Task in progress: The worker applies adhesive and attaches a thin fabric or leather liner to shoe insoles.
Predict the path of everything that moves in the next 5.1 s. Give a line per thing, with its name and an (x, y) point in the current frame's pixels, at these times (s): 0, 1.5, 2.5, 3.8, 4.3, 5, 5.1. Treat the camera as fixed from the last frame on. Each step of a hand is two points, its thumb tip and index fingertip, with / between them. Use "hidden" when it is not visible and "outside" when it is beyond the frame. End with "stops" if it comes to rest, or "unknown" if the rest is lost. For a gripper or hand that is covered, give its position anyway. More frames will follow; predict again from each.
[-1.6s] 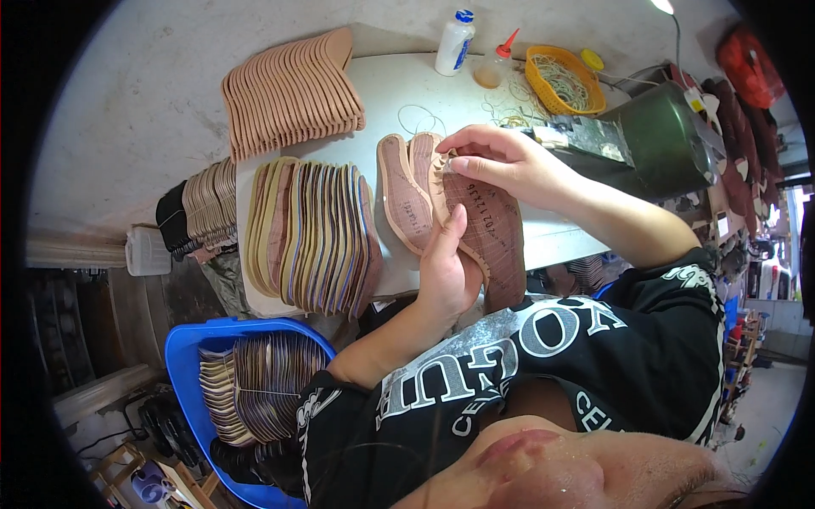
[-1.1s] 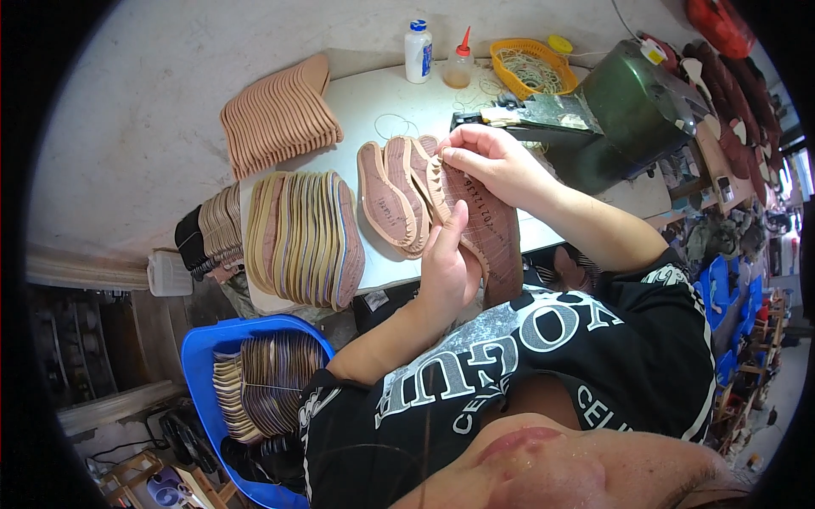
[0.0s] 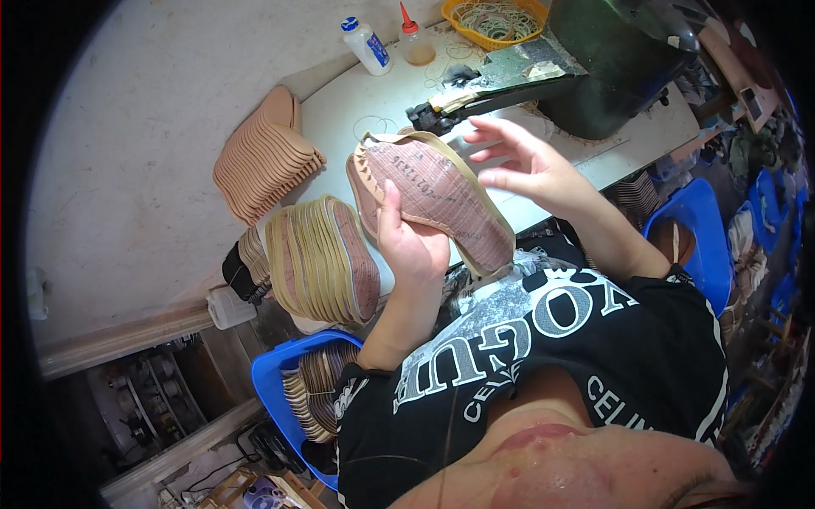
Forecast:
pink insole with tan liner: (439, 197) (374, 201) (417, 240) (401, 240) (422, 253) (424, 247) (424, 245)
left hand: (386, 186)/(407, 156) (419, 227)/(411, 202) (426, 256)/(413, 222) (408, 233)/(404, 215) (410, 227)/(414, 226) (395, 225)/(405, 224) (397, 223)/(405, 221)
right hand: (487, 184)/(469, 134) (438, 207)/(440, 209) (431, 221)/(421, 215) (417, 213)/(372, 195) (429, 223)/(421, 219) (436, 220)/(429, 212) (434, 221)/(434, 212)

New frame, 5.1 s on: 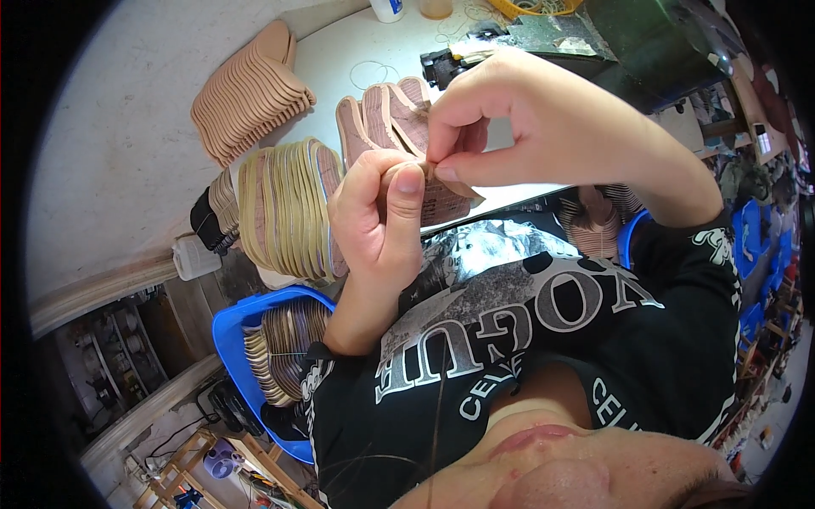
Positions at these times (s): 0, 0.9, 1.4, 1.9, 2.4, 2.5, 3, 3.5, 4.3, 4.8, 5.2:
pink insole with tan liner: (437, 199) (373, 138) (333, 120) (308, 125) (437, 135) (443, 140) (475, 125) (485, 105) (457, 65) (461, 60) (450, 55)
left hand: (411, 168)/(415, 169) (420, 186)/(414, 139) (397, 160)/(393, 119) (381, 179)/(387, 126) (390, 84)/(389, 59) (401, 70)/(409, 55) (446, 57)/(441, 56) (442, 43)/(432, 51) (430, 6)/(406, 8) (451, 60)/(436, 35) (449, 51)/(428, 33)
right hand: (453, 173)/(453, 164) (461, 184)/(437, 162) (440, 157)/(421, 132) (458, 192)/(460, 145) (455, 193)/(436, 178) (456, 181)/(439, 171) (483, 148)/(467, 144) (506, 164)/(488, 164) (483, 89)/(463, 101) (468, 73)/(449, 85) (471, 71)/(448, 87)

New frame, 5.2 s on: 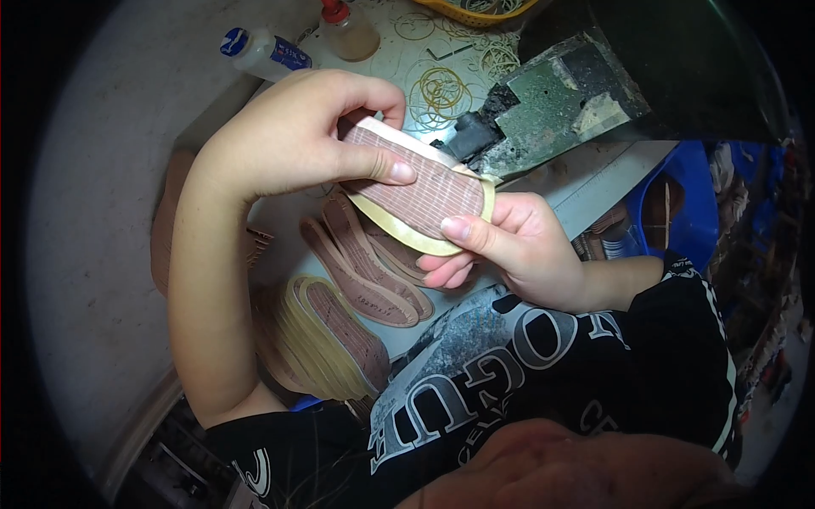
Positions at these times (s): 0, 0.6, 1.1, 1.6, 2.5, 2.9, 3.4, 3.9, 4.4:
pink insole with tan liner: (407, 188) (387, 198) (374, 204) (348, 222) (466, 199) (441, 177) (355, 249) (348, 258) (411, 244)
left hand: (404, 183)/(361, 148) (395, 181)/(372, 171) (395, 179)/(372, 192) (380, 166)/(372, 181) (397, 156)/(393, 219) (373, 128)/(360, 197) (294, 224)/(317, 201) (385, 317)/(331, 278) (441, 316)/(364, 263)
right hand: (450, 223)/(423, 239) (453, 198)/(424, 231) (443, 179)/(419, 211) (414, 152)/(399, 179) (495, 238)/(480, 232) (509, 201)/(490, 198) (431, 296)/(416, 282) (432, 300)/(400, 259) (442, 320)/(392, 256)

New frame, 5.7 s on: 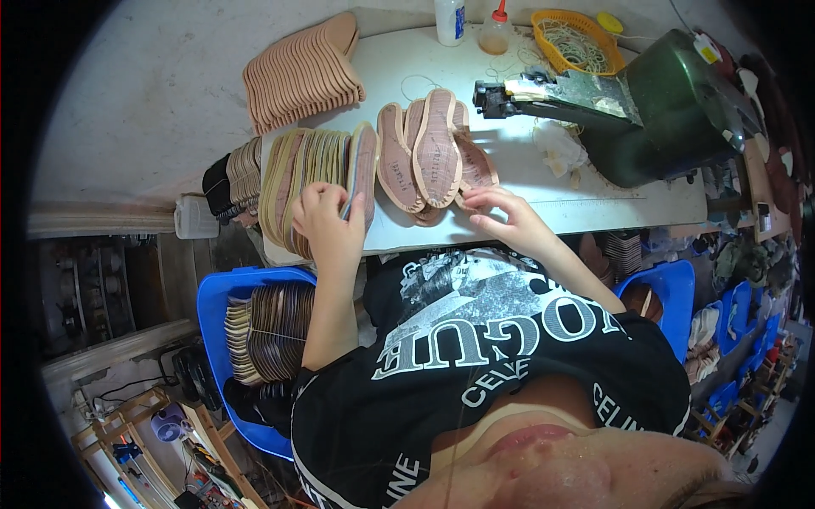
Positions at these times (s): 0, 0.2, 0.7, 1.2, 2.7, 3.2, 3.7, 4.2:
pink insole with tan liner: (363, 172) (356, 161) (439, 190) (457, 159) (495, 125) (484, 113) (481, 124) (479, 121)
left hand: (361, 201)/(344, 204) (351, 183)/(344, 193) (435, 169)/(432, 149) (469, 148)/(455, 120) (494, 67)/(473, 74) (490, 36)/(459, 30) (491, 119)/(485, 98) (506, 108)/(485, 107)
right hand: (477, 223)/(469, 208) (465, 219)/(456, 194) (477, 212)/(457, 216) (476, 174)/(478, 191) (517, 169)/(493, 166) (504, 145)/(477, 145) (520, 124)/(484, 131) (527, 123)/(488, 129)

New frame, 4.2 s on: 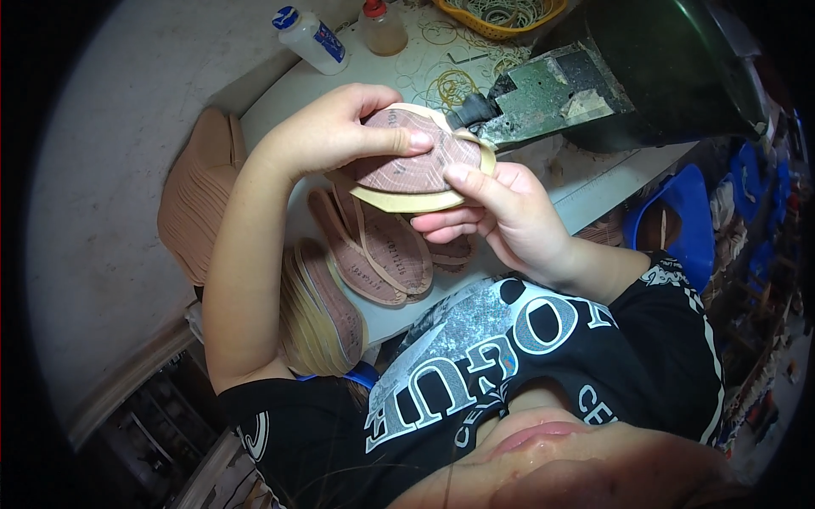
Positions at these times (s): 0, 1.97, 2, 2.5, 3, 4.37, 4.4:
pink insole with tan liner: (407, 163) (428, 163) (429, 162) (436, 141) (447, 167) (430, 199) (426, 201)
left hand: (429, 146)/(407, 139) (398, 121)/(387, 163) (398, 120)/(387, 163) (395, 73)/(368, 126) (458, 154)/(436, 136) (417, 132)/(418, 160) (413, 129)/(416, 159)
right hand: (459, 164)/(420, 180) (461, 209)/(451, 206) (466, 228)/(456, 227) (479, 204)/(454, 225) (500, 191)/(467, 212) (460, 154)/(442, 161) (464, 181)/(443, 180)

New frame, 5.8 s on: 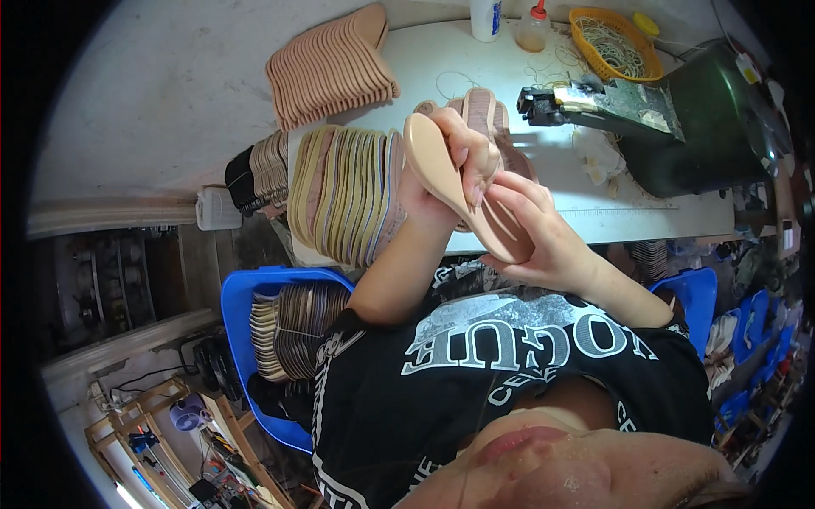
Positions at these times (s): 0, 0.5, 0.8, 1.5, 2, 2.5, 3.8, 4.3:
pink insole with tan liner: (465, 191) (491, 173) (487, 190) (464, 150) (469, 188) stops
pink insole with tan liner: (393, 191) (393, 191) (393, 191) (393, 191) (395, 161) (543, 118) (581, 66) (580, 79)
left hand: (420, 155)/(454, 158) (458, 128)/(493, 112) (453, 148)/(504, 124) (412, 187)/(387, 160) (391, 202)/(377, 184) (479, 154)/(477, 145) (533, 88)/(511, 71) (524, 74)/(496, 78)
right hand: (493, 263)/(488, 190) (524, 250)/(517, 231) (523, 253)/(513, 234) (480, 188)/(488, 135) (530, 209)/(521, 186) (532, 190)/(516, 152) (540, 159)/(520, 152) (556, 153)/(532, 148)

